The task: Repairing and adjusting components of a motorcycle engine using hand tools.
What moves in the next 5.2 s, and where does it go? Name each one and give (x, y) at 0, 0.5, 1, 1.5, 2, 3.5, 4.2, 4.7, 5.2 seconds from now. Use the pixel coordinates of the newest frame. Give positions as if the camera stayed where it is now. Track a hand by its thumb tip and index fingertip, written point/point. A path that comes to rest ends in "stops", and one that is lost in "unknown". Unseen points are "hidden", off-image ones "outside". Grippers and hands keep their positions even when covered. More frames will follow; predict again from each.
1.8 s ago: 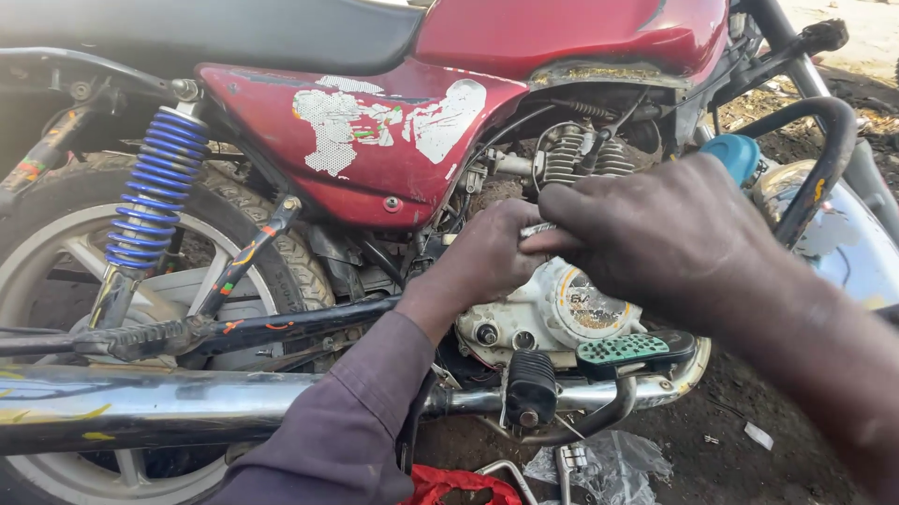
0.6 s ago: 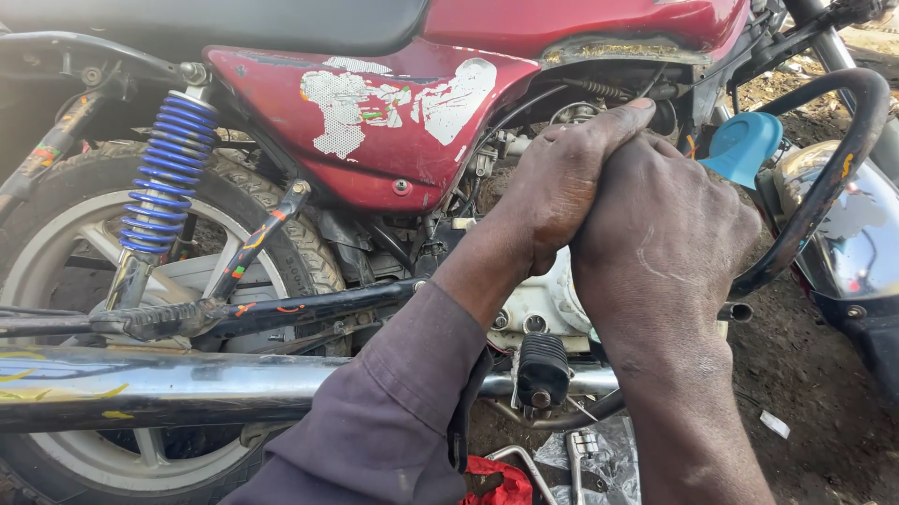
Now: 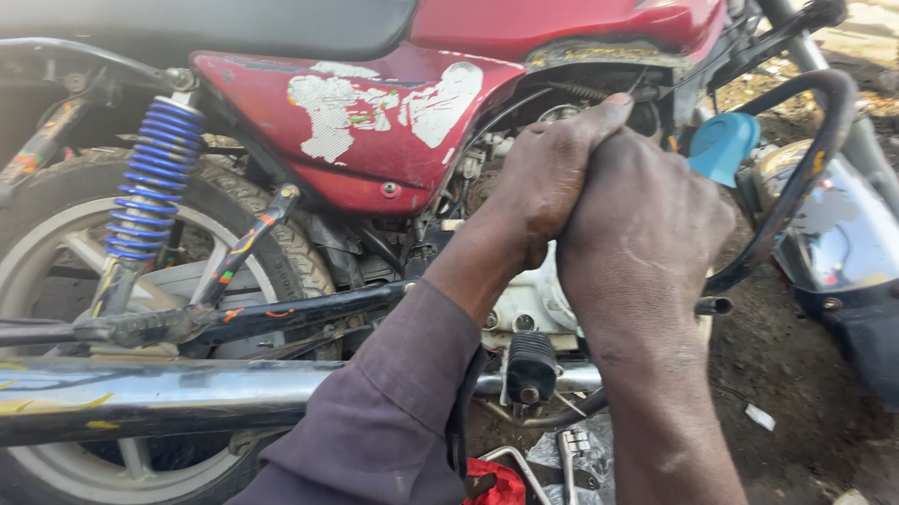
metal T-handle socket wrench: hidden (594, 156) (668, 104) (675, 139) (637, 199) (641, 227) (824, 164) (777, 194) (745, 222)
left hand: (629, 99)/(612, 152) (603, 100)/(625, 108) (456, 83)/(550, 89) (500, 94)/(579, 130) (621, 171)/(646, 120) (680, 347)/(608, 190) (624, 401)/(629, 295) (608, 384)/(625, 297) (635, 383)/(626, 304)
right hand: (615, 184)/(600, 195) (555, 118)/(595, 190) (625, 130)/(633, 177) (667, 158)/(698, 198) (637, 210)/(608, 186) (666, 227)/(676, 227) (840, 177)/(886, 209) (776, 197)/(848, 234) (759, 222)/(778, 221)

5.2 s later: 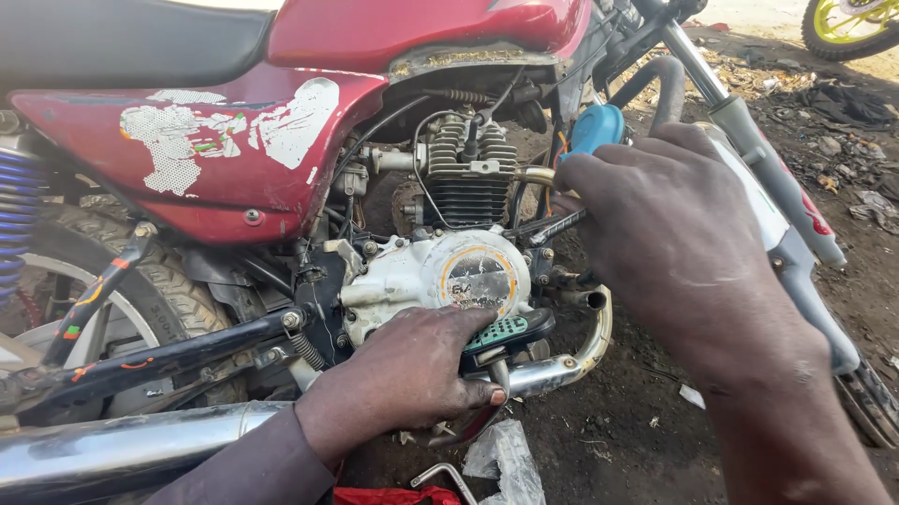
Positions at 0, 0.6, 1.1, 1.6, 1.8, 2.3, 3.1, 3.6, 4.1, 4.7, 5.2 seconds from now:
metal T-handle socket wrench: (563, 223) (547, 227) (562, 200) (593, 222) (562, 239) (589, 245) (616, 254) (643, 317) (592, 273) (633, 289) (624, 296)
left hand: (501, 397)/(498, 313) (501, 392)/(501, 314) (506, 399)/(495, 313) (530, 334)/(520, 268) (580, 314)/(588, 270) (572, 295)/(589, 296) (600, 295)/(595, 301) (610, 319)/(624, 314) (617, 303)/(593, 307) (616, 311)/(628, 297) (627, 324)/(613, 292)
right hand: (578, 221)/(589, 220) (491, 251)/(579, 238) (477, 213)/(549, 205) (624, 216)/(568, 205) (589, 227)/(540, 216) (596, 269)/(598, 259) (617, 270)/(652, 294) (647, 219)/(634, 240) (623, 310)/(616, 308) (654, 341)/(639, 372) (671, 299)/(660, 275)

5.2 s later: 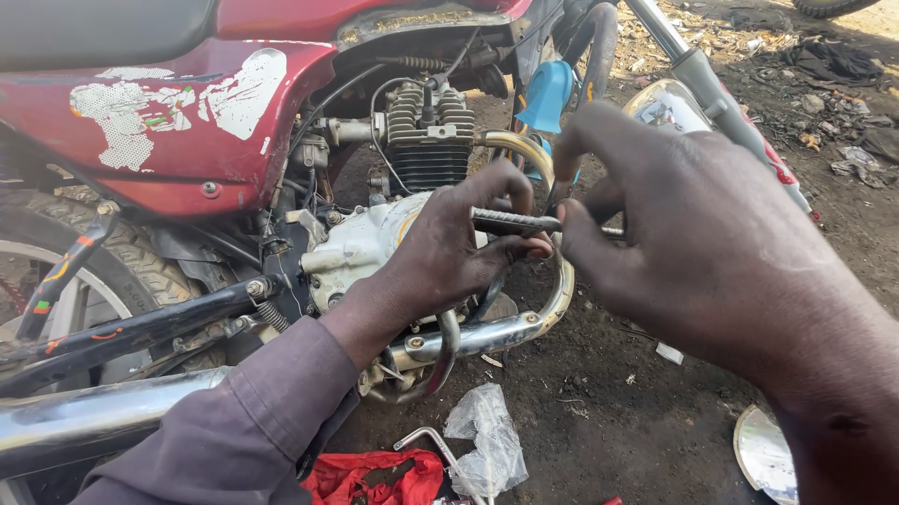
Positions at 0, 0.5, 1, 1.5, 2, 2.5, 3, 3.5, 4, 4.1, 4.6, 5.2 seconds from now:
metal T-handle socket wrench: (541, 226) (563, 254) (533, 263) (548, 268) (555, 239) (532, 228) (554, 253) (545, 217) (579, 262) (580, 266) (574, 249) (549, 256)
left hand: (553, 257)/(533, 224) (532, 264)/(552, 262) (522, 264)/(550, 259) (550, 267)/(554, 256) (553, 263)/(550, 253) (553, 272)/(564, 262) (554, 272)/(555, 272) (547, 267)/(554, 270) (551, 271)/(570, 266) (552, 272)/(571, 266) (544, 256)/(564, 255) (528, 266)/(565, 264)
right hand: (576, 220)/(569, 200) (580, 212)/(567, 200) (559, 256)/(600, 264) (533, 239)/(547, 243) (585, 262)/(613, 277) (517, 243)/(539, 252) (591, 246)/(690, 295) (536, 233)/(646, 290) (588, 301)/(568, 231) (565, 294)/(594, 243) (593, 235)/(583, 234) (556, 265)/(609, 295)

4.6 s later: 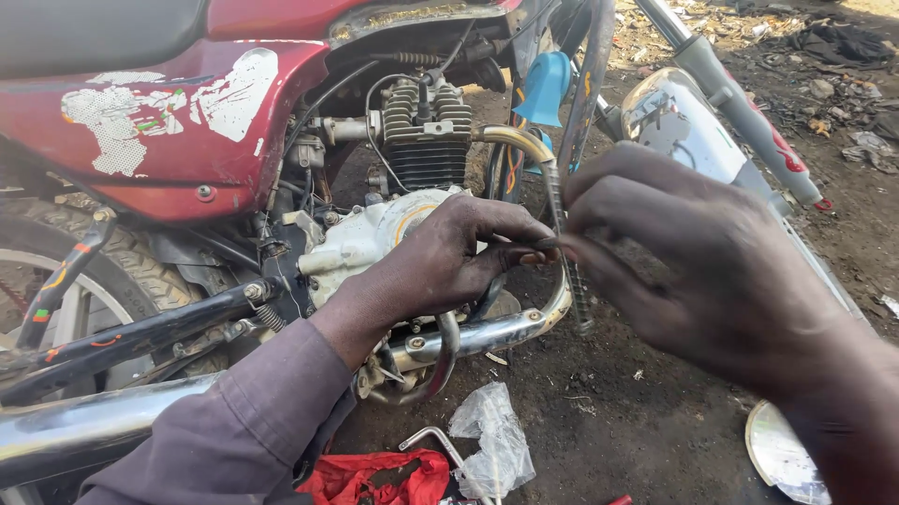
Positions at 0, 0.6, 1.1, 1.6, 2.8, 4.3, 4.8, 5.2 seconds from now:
metal T-handle socket wrench: (565, 245) (542, 253) (515, 227) (565, 235) hidden (558, 221) (501, 242) (501, 248)
left hand: (536, 253)/(557, 252) (520, 264)/(558, 261) (518, 262)/(514, 277) (534, 258)/(553, 254) (531, 251)/(542, 239) (532, 246)/(547, 242) (521, 251)/(539, 227) (496, 229)/(517, 245)
right hand: (583, 231)/(570, 230) (549, 262)/(604, 292) (513, 247)/(506, 261) (584, 260)/(546, 203) (562, 124)/(550, 134) (551, 165)/(522, 150) (492, 184)/(589, 226) (484, 196)/(507, 270)

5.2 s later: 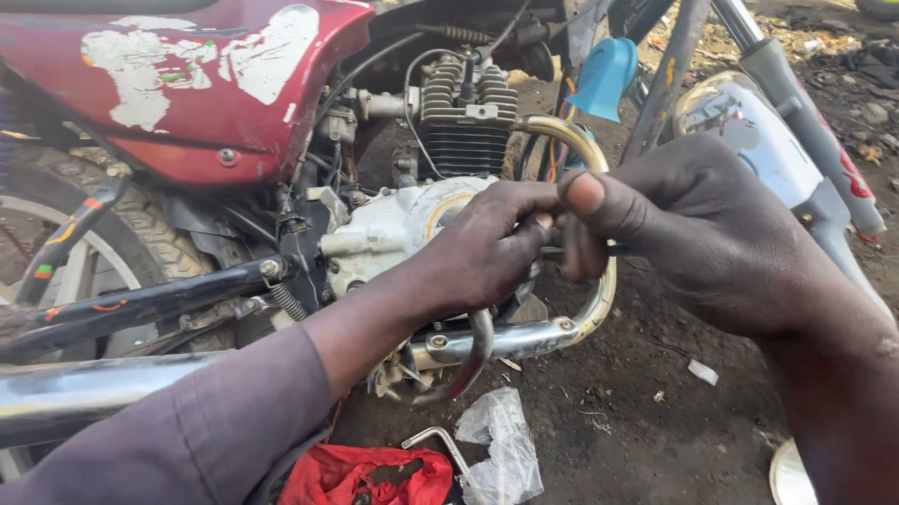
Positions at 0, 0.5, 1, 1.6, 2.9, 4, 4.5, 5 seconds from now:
metal T-handle socket wrench: (565, 250) (643, 193) (579, 272) (549, 216) (605, 245) (612, 200) (601, 252) (638, 244)
left hand: (552, 226)/(574, 247) (567, 286)/(597, 188) (551, 260)/(586, 241) (549, 255)/(584, 255) (591, 284)/(595, 248) (547, 251)/(581, 239) (607, 258)/(576, 251) (547, 250)/(567, 256)
right hand: (571, 185)/(578, 276) (712, 56)/(674, 122) (557, 336)/(550, 231) (560, 220)/(605, 259) (570, 301)/(611, 293) (650, 117)/(626, 132) (575, 317)/(653, 237) (588, 220)/(593, 274)

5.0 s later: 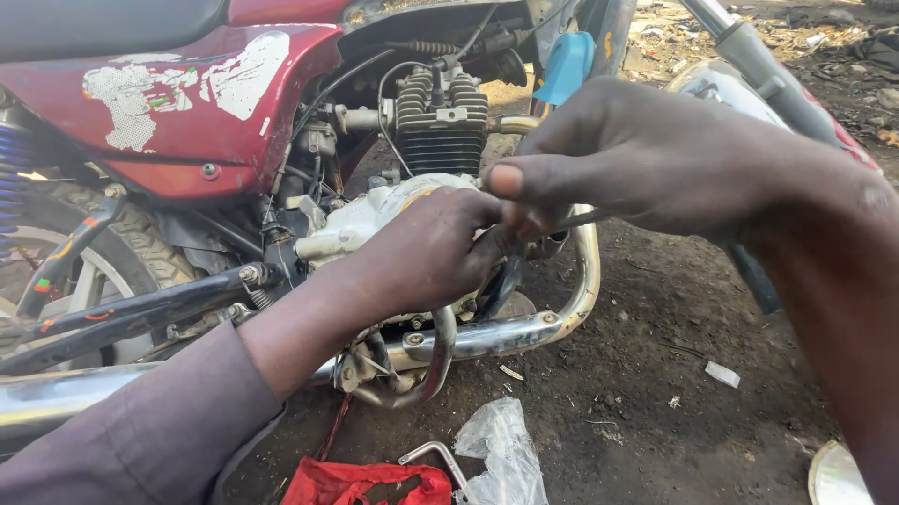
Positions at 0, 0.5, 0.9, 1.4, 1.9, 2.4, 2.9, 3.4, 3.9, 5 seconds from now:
metal T-handle socket wrench: (573, 219) (555, 229) (573, 228) (554, 173) (550, 229) (559, 236) (562, 219) (564, 202) (576, 254) (600, 175)
left hand: (500, 240)/(523, 246) (526, 241)/(523, 246) (538, 240)/(523, 246) (540, 230)/(540, 217) (541, 239)/(556, 214) (542, 247)/(560, 215) (544, 251)/(543, 238) (555, 237)/(540, 252) (502, 254)/(508, 246) (544, 196)/(567, 124)
right hand: (486, 182)/(513, 244) (559, 65)/(524, 83) (557, 321)/(525, 174) (479, 114)/(596, 187) (609, 52)/(562, 157) (523, 315)/(509, 182) (454, 215)/(539, 255) (529, 57)/(510, 139) (463, 205)/(523, 221) (638, 81)/(635, 74)

